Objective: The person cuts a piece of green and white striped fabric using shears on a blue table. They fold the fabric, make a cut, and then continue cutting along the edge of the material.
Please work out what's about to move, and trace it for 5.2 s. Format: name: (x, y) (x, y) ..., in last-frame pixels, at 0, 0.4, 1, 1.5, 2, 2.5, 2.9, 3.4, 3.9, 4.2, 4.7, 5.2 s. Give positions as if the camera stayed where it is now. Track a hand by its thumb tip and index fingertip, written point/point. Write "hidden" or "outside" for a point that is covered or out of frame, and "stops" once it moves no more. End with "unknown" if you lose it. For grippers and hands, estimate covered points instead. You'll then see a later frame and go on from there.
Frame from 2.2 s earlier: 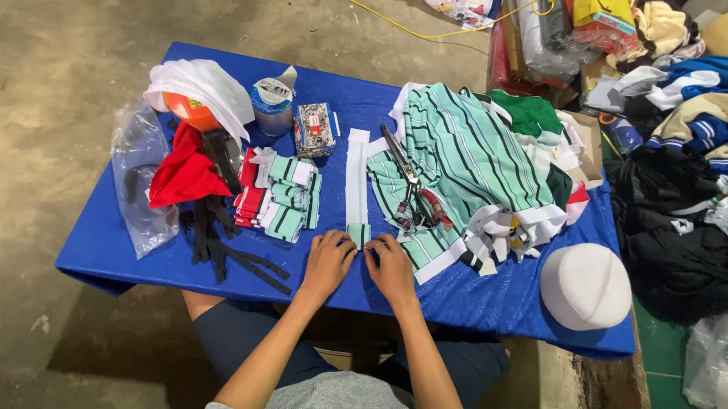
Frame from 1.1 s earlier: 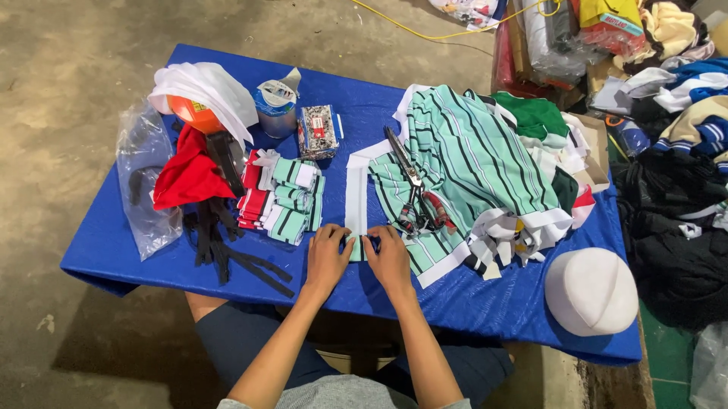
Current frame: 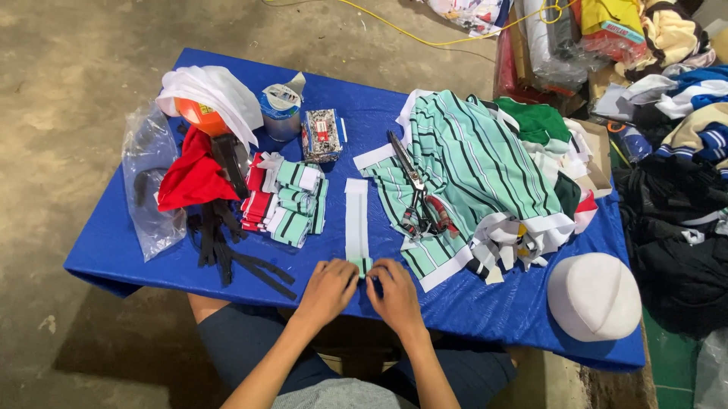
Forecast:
long mint striped fabric strip: (358, 232) (357, 233) (356, 228) (356, 232) (353, 245) (351, 242) (352, 239) (353, 254) (352, 244) (355, 246) (357, 244) (352, 239)
left hand: (357, 278)/(357, 275) (354, 250)/(357, 248) (351, 257)/(353, 252) (352, 263)/(353, 261) (352, 254)/(354, 251) (347, 250)/(349, 241) (348, 262)/(351, 258) (349, 276)/(352, 273) (348, 247)/(348, 241) (349, 252)/(351, 247) (349, 245)/(351, 239) (344, 241)/(346, 230)
right hand: (368, 278)/(369, 278) (366, 251)/(366, 249) (363, 257)/(366, 254) (365, 265)/(365, 263) (364, 256)/(365, 254) (362, 250)/(364, 248) (365, 262)/(362, 256) (365, 275)/(364, 272) (361, 237)/(360, 237) (355, 240)/(352, 233) (365, 216)/(366, 216) (363, 241)/(364, 234)

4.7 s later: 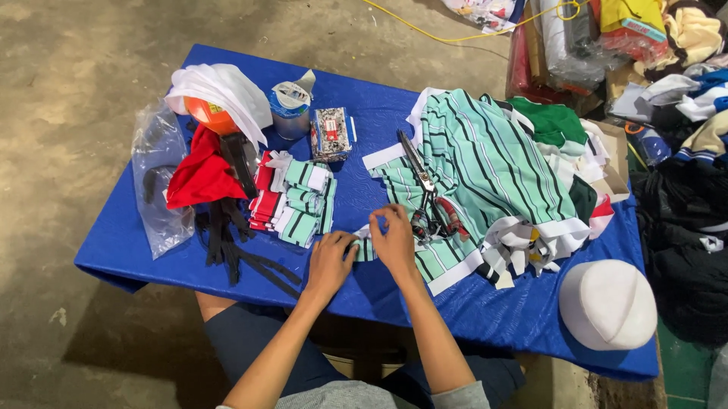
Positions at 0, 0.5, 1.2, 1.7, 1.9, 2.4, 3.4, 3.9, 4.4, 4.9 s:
long mint striped fabric strip: (364, 244) (359, 240) (358, 236) (356, 255) (356, 249) (355, 248) (354, 259) (357, 264) (328, 195) (306, 196)
left hand: (357, 246)/(358, 240) (351, 241)/(354, 230) (355, 252)/(356, 248) (354, 258)/(355, 253) (351, 248)/(352, 240) (355, 266)/(352, 252) (352, 258)/(351, 252) (354, 267)/(355, 261) (349, 258)/(345, 250) (349, 259)/(345, 246)
right hand: (373, 216)/(374, 217) (370, 242)/(371, 234) (370, 252)/(369, 249) (366, 257)/(368, 255) (364, 245)/(366, 242) (364, 259)/(366, 251) (362, 257)/(365, 251) (362, 267)/(361, 261) (330, 201)/(336, 195) (296, 192)/(304, 188)

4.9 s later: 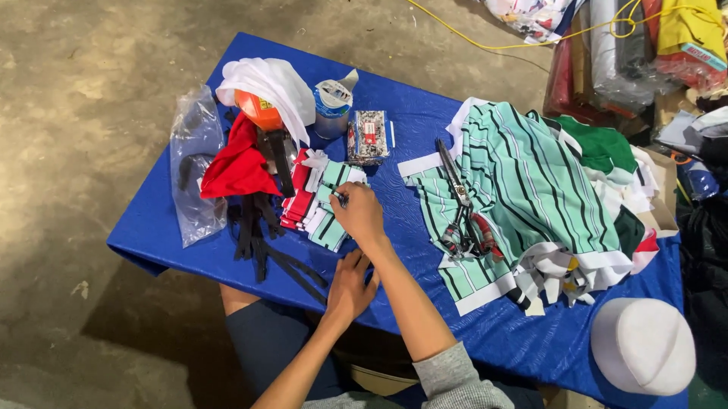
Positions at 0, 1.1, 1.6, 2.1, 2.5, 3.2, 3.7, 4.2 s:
left hand: (379, 270)/(376, 255) (379, 266)/(377, 266) (362, 265)/(366, 262) (330, 225)/(330, 193) (338, 230)/(335, 195) (321, 251)/(333, 234) (324, 244)/(333, 229) (341, 250)/(340, 233)
right hand: (333, 195)/(339, 192) (332, 204)/(334, 197) (339, 198)/(341, 194) (349, 211)/(336, 202) (344, 220)/(344, 202) (337, 254)/(345, 239) (343, 249)/(349, 242) (361, 244)/(363, 242)

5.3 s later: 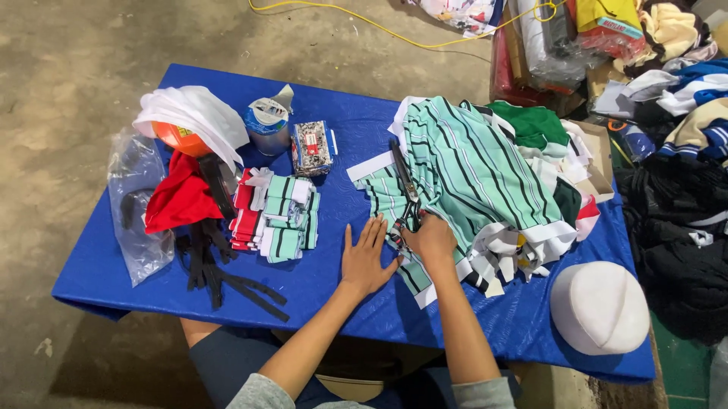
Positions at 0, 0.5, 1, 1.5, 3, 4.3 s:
large shears with red-wrapped handles: (412, 200) (416, 219) (420, 235) (424, 221) (436, 226) (413, 232)
large mint striped fabric with white trim: (464, 186) (457, 185) (458, 195) (447, 192) (437, 200) (432, 197)
left hand: (402, 257)/(386, 221) (378, 224)/(355, 210) (408, 197)/(382, 152) (390, 202)/(386, 179) (389, 211)/(373, 186) (357, 284)/(355, 251)
right hand: (404, 229)/(419, 233) (430, 231)/(418, 245) (405, 263)/(404, 268) (407, 250)/(405, 255) (420, 252)/(419, 257) (393, 257)/(391, 264)

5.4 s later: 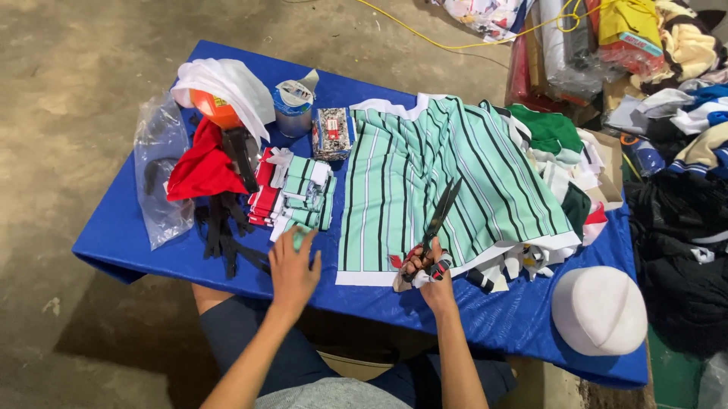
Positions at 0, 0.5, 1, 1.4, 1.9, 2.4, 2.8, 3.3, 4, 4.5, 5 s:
large shears with red-wrapped handles: (430, 235) (430, 231) (430, 232) (429, 232) (431, 229) (431, 230) (428, 229) (437, 222) stops
wide folded mint striped fabric piece: (293, 233) (296, 238) (300, 240) (300, 240) (300, 240) (300, 240) (297, 240) (298, 241) (300, 244) (307, 247) (308, 240)
small folded mint striped fabric piece: (304, 217) (304, 217) (300, 213) (307, 220) (309, 212) (306, 214) (304, 215) (304, 215) (305, 219) (316, 229) (313, 231)
left hand: (315, 254)/(315, 233) (286, 250)/(296, 238) (288, 208)/(289, 195) (296, 238)/(303, 230) (307, 212)/(318, 203) (315, 223)/(316, 212) (292, 251)/(299, 238) (289, 242)/(294, 229) (298, 256)/(303, 246) (309, 259)/(313, 250) (306, 253)/(312, 245)
right hand: (437, 239)/(415, 251) (437, 237)/(415, 248) (436, 240)/(416, 250) (435, 242)/(419, 251) (436, 250)/(417, 253) (437, 251)/(423, 253) (429, 240)/(411, 248) (413, 246)/(424, 260) (313, 236)/(317, 208) (324, 232)/(325, 223) (322, 236)/(319, 220)

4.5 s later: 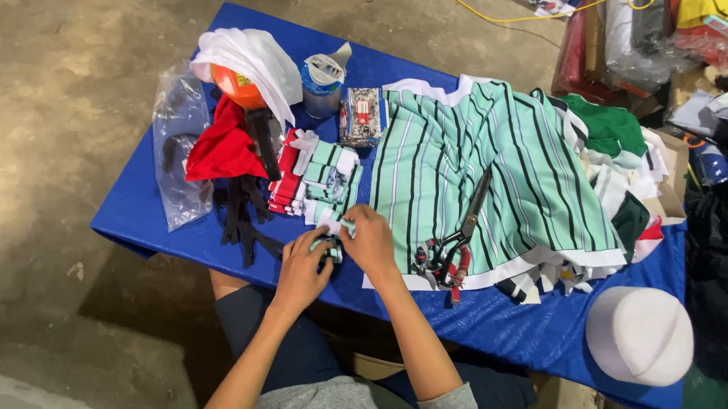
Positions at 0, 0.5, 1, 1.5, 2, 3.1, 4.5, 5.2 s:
wide folded mint striped fabric piece: (326, 249) (328, 242) (325, 233) (354, 234) (355, 240) (351, 236) (313, 203) (314, 197)
small folded mint striped fabric piece: (337, 225) (333, 227) (365, 220) (368, 226) (358, 228) (344, 229) (313, 198) (316, 193)
left hand: (327, 259)/(333, 249) (325, 253)/(332, 245) (322, 228)/(321, 224) (353, 236)/(349, 230) (355, 234)/(349, 227) (338, 228)/(336, 225) (328, 233)/(322, 191) (429, 196)/(424, 167)
right hand: (345, 229)/(347, 221) (342, 234)/(341, 216) (369, 228)/(373, 222) (373, 238)/(370, 238) (368, 244)/(366, 238) (350, 234)/(358, 223) (384, 219)/(386, 209) (434, 248)/(450, 257)

